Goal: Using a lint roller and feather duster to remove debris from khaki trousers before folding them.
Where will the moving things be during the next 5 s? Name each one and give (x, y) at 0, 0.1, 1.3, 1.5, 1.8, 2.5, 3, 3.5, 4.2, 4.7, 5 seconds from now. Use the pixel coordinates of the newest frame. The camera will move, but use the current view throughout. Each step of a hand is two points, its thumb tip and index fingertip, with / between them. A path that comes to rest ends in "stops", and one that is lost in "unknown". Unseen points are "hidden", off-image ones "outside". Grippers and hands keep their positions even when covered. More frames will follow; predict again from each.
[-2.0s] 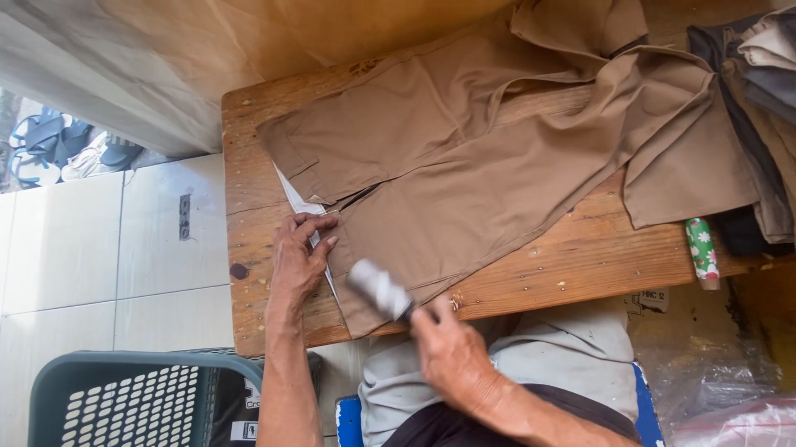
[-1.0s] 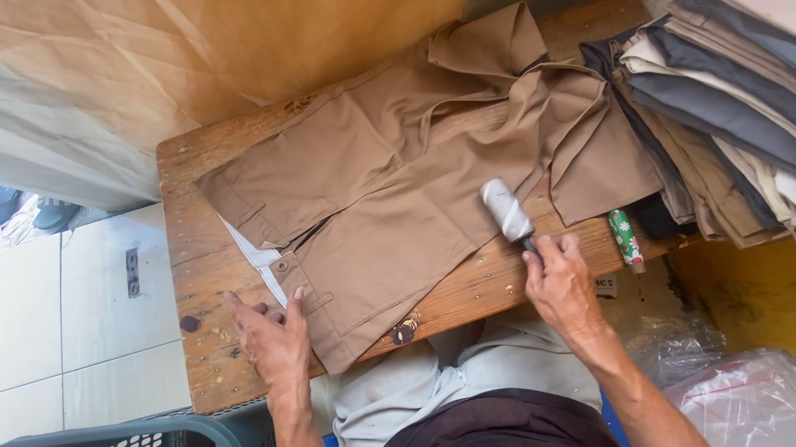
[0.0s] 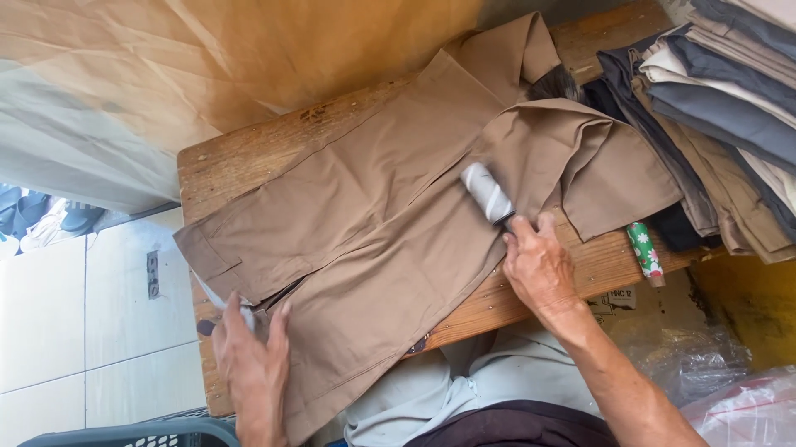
khaki trousers: (398, 230) (401, 227) (413, 216) (393, 229) (379, 230) (379, 224) (383, 217) stops
lint roller: (489, 195) (483, 198) (486, 196) (484, 196) (484, 196) (483, 197) (370, 232) (409, 214) (442, 246) (460, 281) (497, 249)
left hand: (288, 310)/(229, 297) (299, 282)/(251, 266) (373, 184)/(363, 186) (312, 177)/(305, 182) (299, 175)/(289, 173) (335, 203)/(319, 203) (376, 257)/(320, 190) (348, 233)/(318, 189) (360, 237)/(340, 195) stops
right hand: (509, 236)/(516, 230) (502, 237)/(511, 236) (504, 238)/(502, 230) (502, 240)/(501, 234) (501, 239)/(501, 230) (501, 240)/(501, 232) (400, 269)/(395, 256) (440, 255)/(440, 252) (484, 287)/(471, 271) (497, 318)/(495, 299) (526, 292)/(530, 285)

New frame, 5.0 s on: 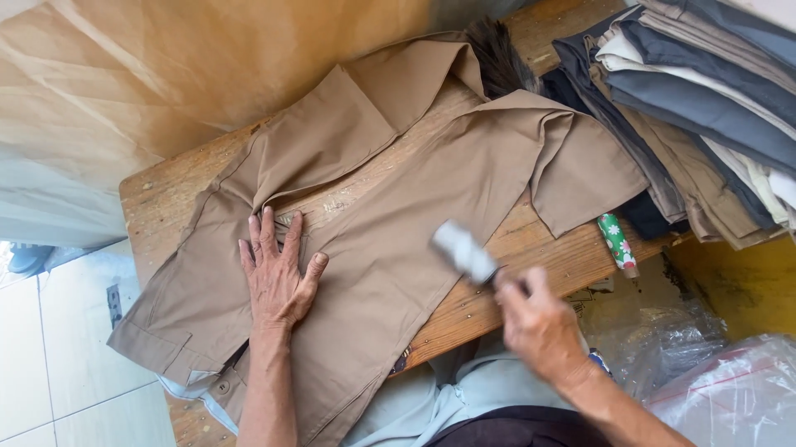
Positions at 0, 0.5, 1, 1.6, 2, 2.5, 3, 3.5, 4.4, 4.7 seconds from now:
khaki trousers: (342, 242) (342, 242) (342, 242) (342, 242) (342, 242) (342, 242) (342, 242) (350, 221) (319, 226) (328, 227)
lint roller: (468, 255) (415, 312) (404, 312) (371, 272) (382, 231) (393, 189) (492, 128) (516, 194) (514, 71) outside
left hand: (325, 255)/(299, 216) (325, 254)/(300, 215) (328, 256)/(300, 218) (324, 256)/(301, 217) (328, 259)/(304, 217) (326, 258)/(302, 216) (336, 262)/(300, 219) (349, 231)/(338, 231) (305, 243)/(299, 248) (308, 253)/(307, 254)
right hand: (500, 297)/(504, 289) (469, 340)/(454, 318) (453, 350)/(439, 335) (421, 298)/(409, 291) (424, 272)/(410, 255) (439, 227)/(426, 214) (509, 171)/(509, 163) (521, 244)/(533, 244) (575, 123)/(560, 123) (546, 37)/(534, 11)

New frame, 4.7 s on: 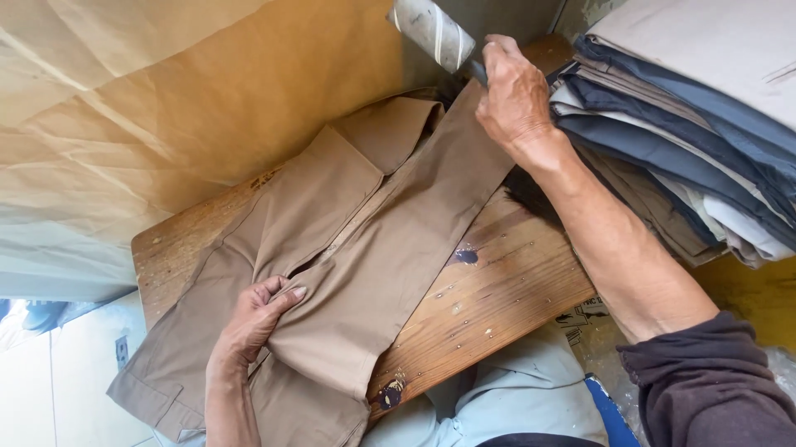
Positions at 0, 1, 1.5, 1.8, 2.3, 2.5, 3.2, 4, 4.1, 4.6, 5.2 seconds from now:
khaki trousers: (323, 267) (321, 294) (310, 289) stops
lint roller: (435, 34) (306, 415) (321, 317) (389, 217) (412, 198) (336, 332) (383, 326) (379, 357) (404, 309) (374, 345) (360, 300)
left hand: (307, 292)/(306, 294) (268, 326)/(277, 326) (367, 363)/(300, 325) (370, 363)/(297, 317) (366, 373)/(279, 322) (328, 390)/(259, 333) (326, 385)/(273, 324) (345, 374)/(290, 317) (343, 376)/(289, 317) (344, 375)/(288, 317) (342, 374)/(281, 319)
right hand: (505, 91)/(491, 72) (364, 416)/(367, 414) (381, 335)/(359, 318) (413, 247)/(425, 244) (426, 239)/(437, 235) (395, 348)/(380, 344) (429, 355)/(419, 347) (434, 376)/(414, 366) (448, 334)/(443, 328) (429, 365)/(413, 352) (415, 313)/(402, 305)

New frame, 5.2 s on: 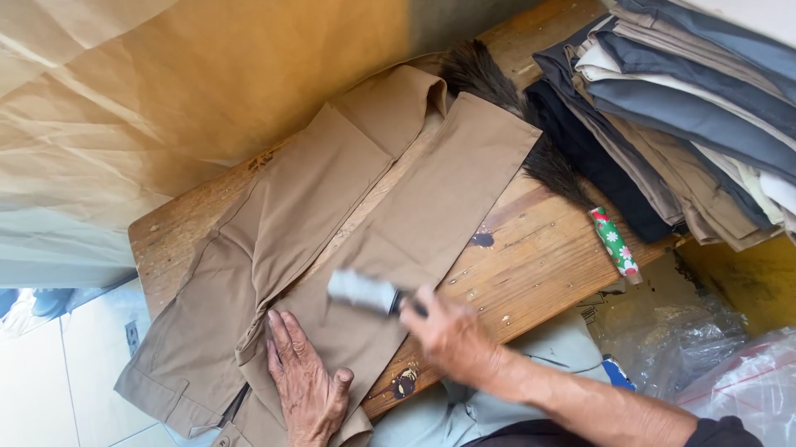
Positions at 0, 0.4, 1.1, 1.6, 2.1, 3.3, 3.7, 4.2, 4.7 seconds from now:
khaki trousers: (313, 279) (313, 279) (310, 272) (297, 280) (284, 275) stops
lint roller: (367, 293) (344, 292) (380, 325) (343, 355) (443, 263) (440, 169) (424, 195) (417, 238) (422, 290)
left hand: (351, 374)/(284, 316) (357, 368)/(290, 314) (347, 271)/(315, 261) (290, 346)/(308, 319) (420, 338)/(345, 283) (434, 345)/(330, 288) stops
right hand: (426, 307)/(412, 297) (383, 317)/(380, 305) (427, 333)/(436, 329) (395, 384)/(407, 375) (475, 294)/(488, 294) (467, 198)/(474, 198) (460, 219)/(462, 213) (465, 265)/(459, 264) (477, 311)/(466, 300)

